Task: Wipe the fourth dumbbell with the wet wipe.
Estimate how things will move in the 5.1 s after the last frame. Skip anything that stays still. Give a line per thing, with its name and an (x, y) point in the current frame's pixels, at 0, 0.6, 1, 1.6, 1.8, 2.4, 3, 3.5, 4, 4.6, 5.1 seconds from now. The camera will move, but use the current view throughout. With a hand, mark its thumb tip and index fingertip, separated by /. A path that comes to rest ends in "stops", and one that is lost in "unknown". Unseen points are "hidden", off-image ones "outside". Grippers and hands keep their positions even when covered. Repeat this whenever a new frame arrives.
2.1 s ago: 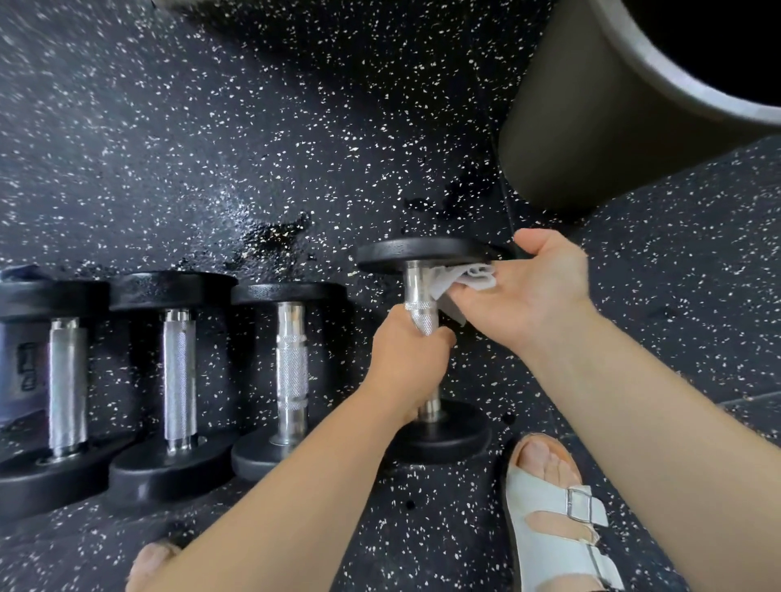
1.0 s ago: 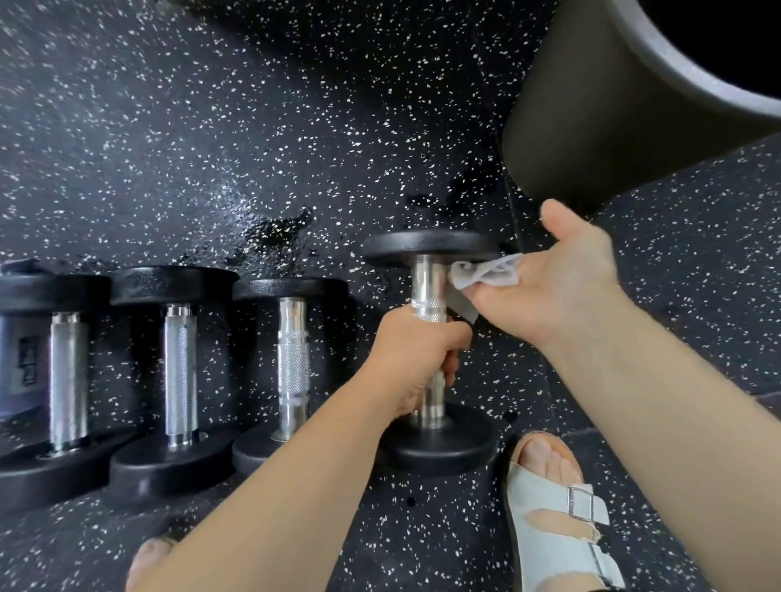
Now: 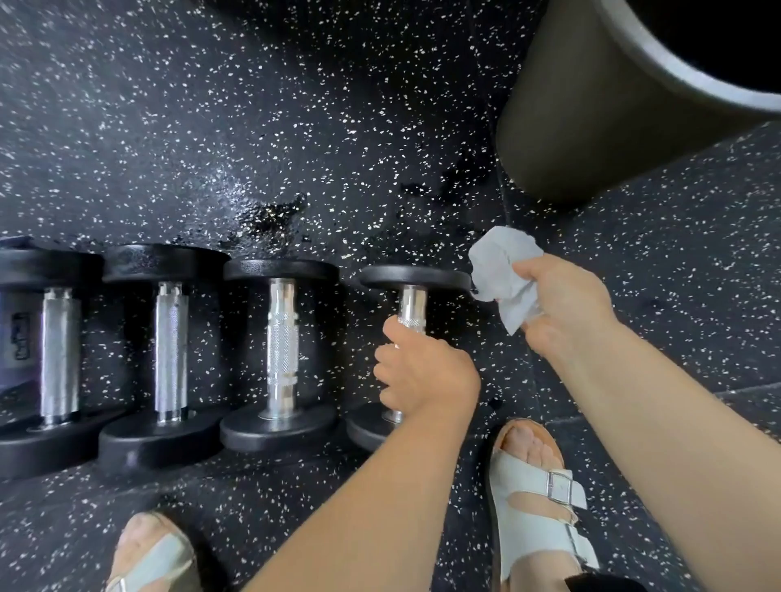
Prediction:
small black dumbbell with chrome handle: (409, 354) (425, 339) (417, 339) (418, 338) (410, 336) (398, 354) (394, 350) (417, 350) (422, 346) (393, 346) (395, 353)
white wet wipe: (504, 275) (467, 284) (460, 276) (467, 275) (481, 274) (504, 296) (487, 309) (456, 289) (466, 288) (455, 260) (372, 229)
left hand: (436, 342)/(393, 323) (464, 334)/(444, 326) (451, 339)/(432, 327) (450, 340)/(436, 328) (439, 341)/(426, 330) (418, 332)/(390, 322) (410, 331)/(389, 322) (449, 351)/(440, 340) (450, 350)/(443, 345) (426, 345)/(421, 340) (428, 336)/(418, 342)
right hand: (511, 273)/(509, 264) (533, 224)/(441, 256) (523, 202)/(436, 227) (532, 204)/(447, 233) (481, 244)/(472, 250) (509, 297)/(506, 282) (490, 307)/(487, 296) (514, 226)/(431, 259) (523, 226)/(442, 245) (467, 281)/(422, 244) (400, 254)/(401, 274)

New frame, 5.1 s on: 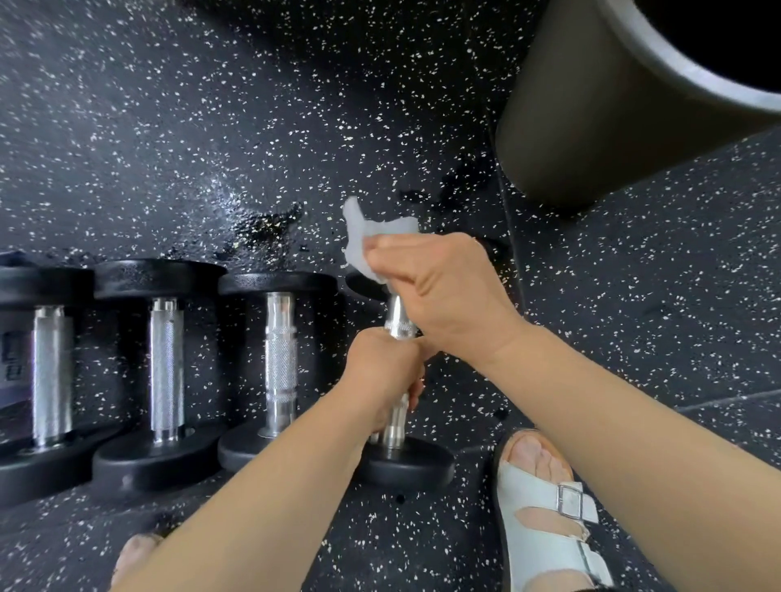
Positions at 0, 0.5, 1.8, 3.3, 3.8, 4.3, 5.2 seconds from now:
small black dumbbell with chrome handle: (398, 366) (406, 369) (397, 358) (395, 364) (387, 354) (392, 360) (406, 363)
white wet wipe: (372, 240) (481, 273) (485, 283) (396, 221) (492, 257) (407, 233) (510, 327)
left hand: (431, 348)/(421, 354) (460, 353)/(436, 357) (431, 341)/(407, 345) (428, 353)/(406, 358) (417, 341)/(397, 342) (423, 345)/(401, 350) (440, 346)/(426, 345)
right hand: (401, 266)/(403, 287) (478, 286)/(460, 266) (473, 297)/(454, 281) (421, 250)/(402, 272) (506, 269)/(476, 243) (438, 264)/(413, 267) (510, 305)/(489, 300)

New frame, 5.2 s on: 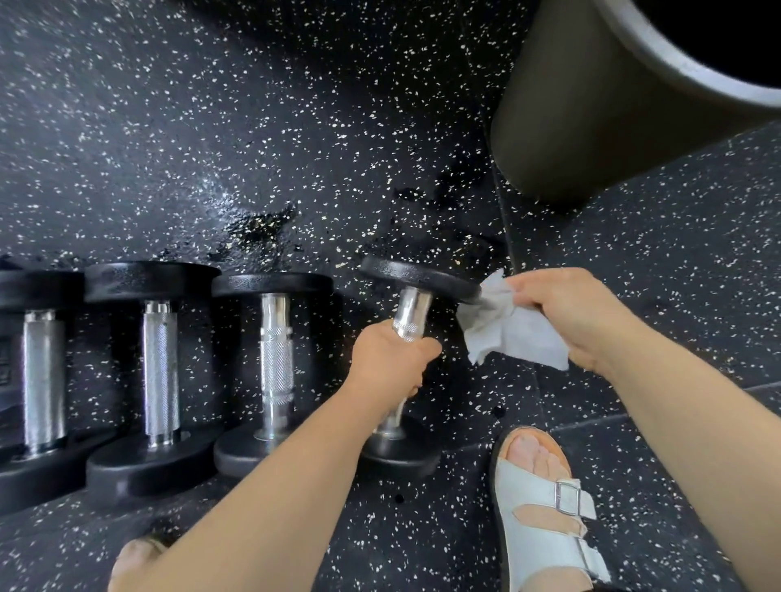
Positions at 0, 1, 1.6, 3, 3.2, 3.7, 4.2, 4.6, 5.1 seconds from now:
small black dumbbell with chrome handle: (403, 363) (409, 355) (432, 336) (419, 352) (412, 345) (419, 357) (393, 359) (404, 361) (458, 366)
white wet wipe: (506, 325) (541, 284) (596, 257) (440, 288) (451, 279) (470, 279) (497, 286) (457, 316) (482, 298)
left hand: (436, 345)/(422, 344) (407, 354)/(408, 355) (475, 355)/(456, 332) (443, 349)/(439, 334) (434, 342)/(432, 326) (445, 364)/(441, 352) (407, 336)/(382, 324) (450, 347)/(417, 342) (492, 372)/(484, 357)
right hand: (506, 303)/(485, 298) (553, 284)/(541, 254) (612, 260)/(605, 226) (487, 235)/(444, 233) (522, 223)/(446, 237) (488, 258)/(468, 260) (501, 294)/(497, 281) (509, 272)/(446, 295) (550, 231)/(471, 242)

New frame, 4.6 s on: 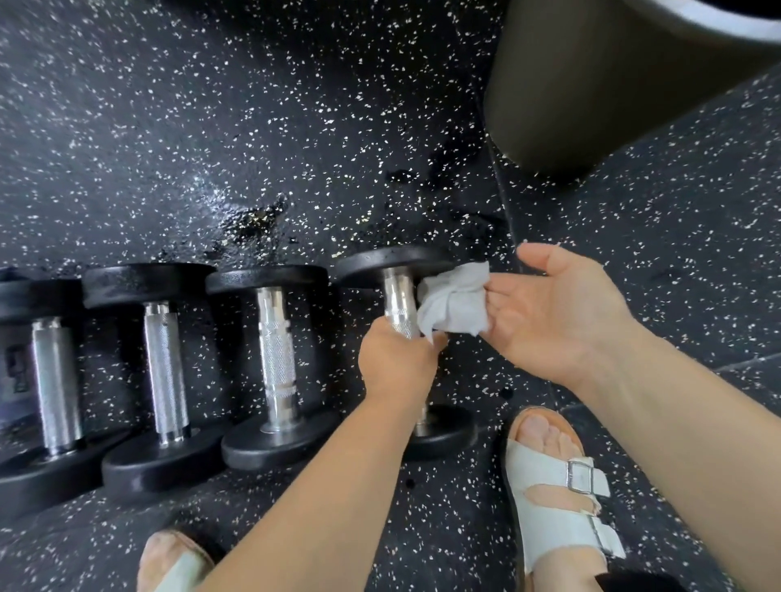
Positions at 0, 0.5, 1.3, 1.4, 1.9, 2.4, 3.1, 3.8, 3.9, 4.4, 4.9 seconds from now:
small black dumbbell with chrome handle: (405, 348) (457, 350) (419, 334) (413, 340) (398, 346) (407, 340) (410, 341) (404, 350) (405, 353) (394, 354) (402, 370)
white wet wipe: (454, 299) (479, 278) (493, 256) (505, 252) (509, 258) (483, 291) (486, 275) (493, 212) (458, 236) (393, 244) (411, 243)
left hand: (451, 330)/(418, 327) (494, 354)/(483, 338) (456, 343)/(442, 330) (452, 343)/(438, 336) (412, 308)/(386, 304) (444, 323)/(422, 321) (448, 339)/(433, 322) (443, 348)/(427, 330) (442, 348)/(427, 334) (432, 346)/(420, 335) (448, 362)/(424, 354)
right hand: (505, 249)/(441, 278) (546, 203)/(464, 221) (495, 248)/(489, 237) (508, 250)/(506, 236) (514, 255)/(506, 246) (524, 240)/(470, 262) (560, 199)/(454, 252) (487, 224)/(476, 217) (470, 243)/(449, 251) (421, 256)/(386, 218) (426, 240)/(443, 243)

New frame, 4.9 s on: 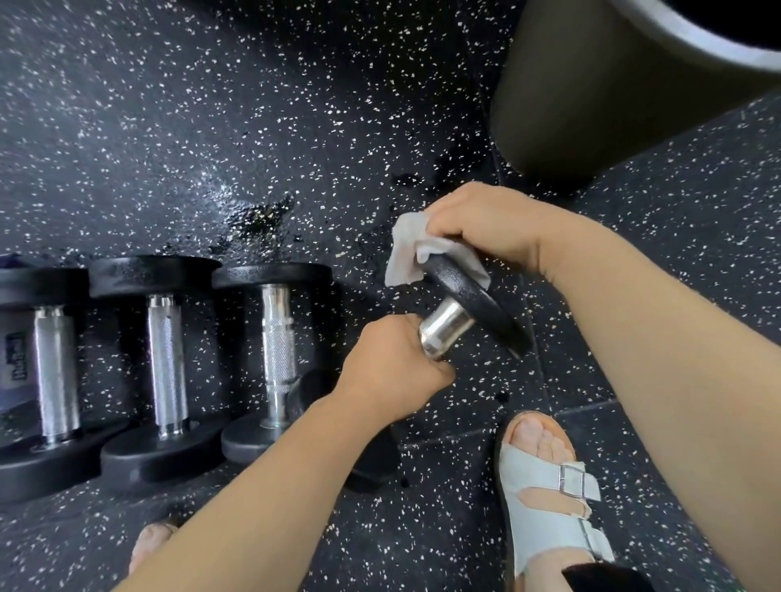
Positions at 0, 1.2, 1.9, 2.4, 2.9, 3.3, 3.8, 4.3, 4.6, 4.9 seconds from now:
small black dumbbell with chrome handle: (403, 370) (390, 349) (403, 356) (396, 354) (400, 359) (404, 351) (399, 344) (406, 341) (404, 347) (414, 345)
white wet wipe: (417, 247) (422, 262) (405, 239) (468, 256) (378, 223) (436, 238) (474, 248) (461, 243) (446, 260) (490, 223)
left hand: (448, 364)/(426, 355) (430, 343)/(403, 335) (439, 358)/(416, 346) (431, 347)/(408, 339) (437, 358)/(415, 345) (439, 343)/(415, 337) (421, 317)/(407, 314) (427, 323)/(416, 325) (429, 316)/(413, 331) (437, 327)/(426, 330)
right hand: (432, 245)/(449, 248) (431, 248)/(399, 254) (406, 239)/(414, 272) (466, 270)/(494, 298) (395, 240)/(382, 253) (444, 265)/(432, 270) (478, 258)/(474, 249) (463, 256)/(444, 240) (458, 257)/(439, 269) (505, 215)/(492, 221)

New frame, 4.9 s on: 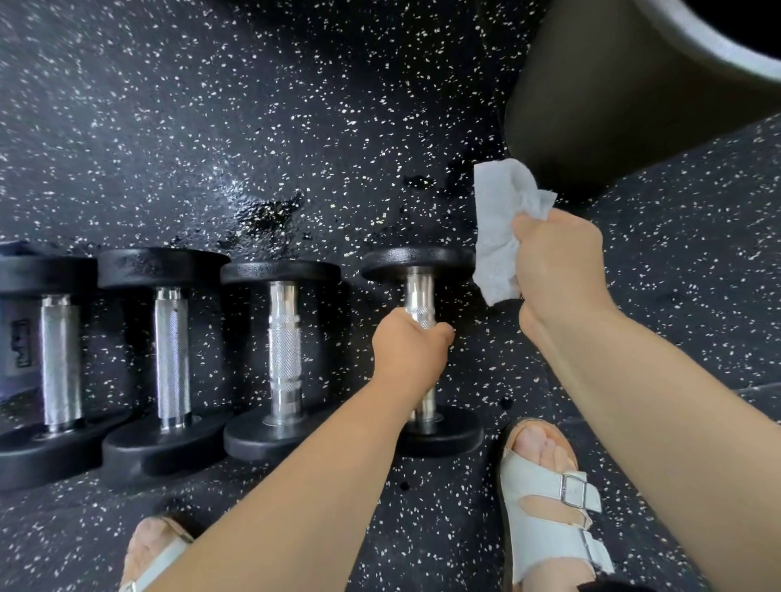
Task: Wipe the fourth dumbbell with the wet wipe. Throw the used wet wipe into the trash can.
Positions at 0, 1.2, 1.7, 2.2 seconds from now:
small black dumbbell with chrome handle: (420, 348) (415, 367) stops
white wet wipe: (504, 228) (516, 250) outside hidden
left hand: (445, 331)/(432, 333) (472, 283)/(460, 296) unknown
right hand: (519, 221)/(505, 227) (531, 242)/(529, 224) outside unknown

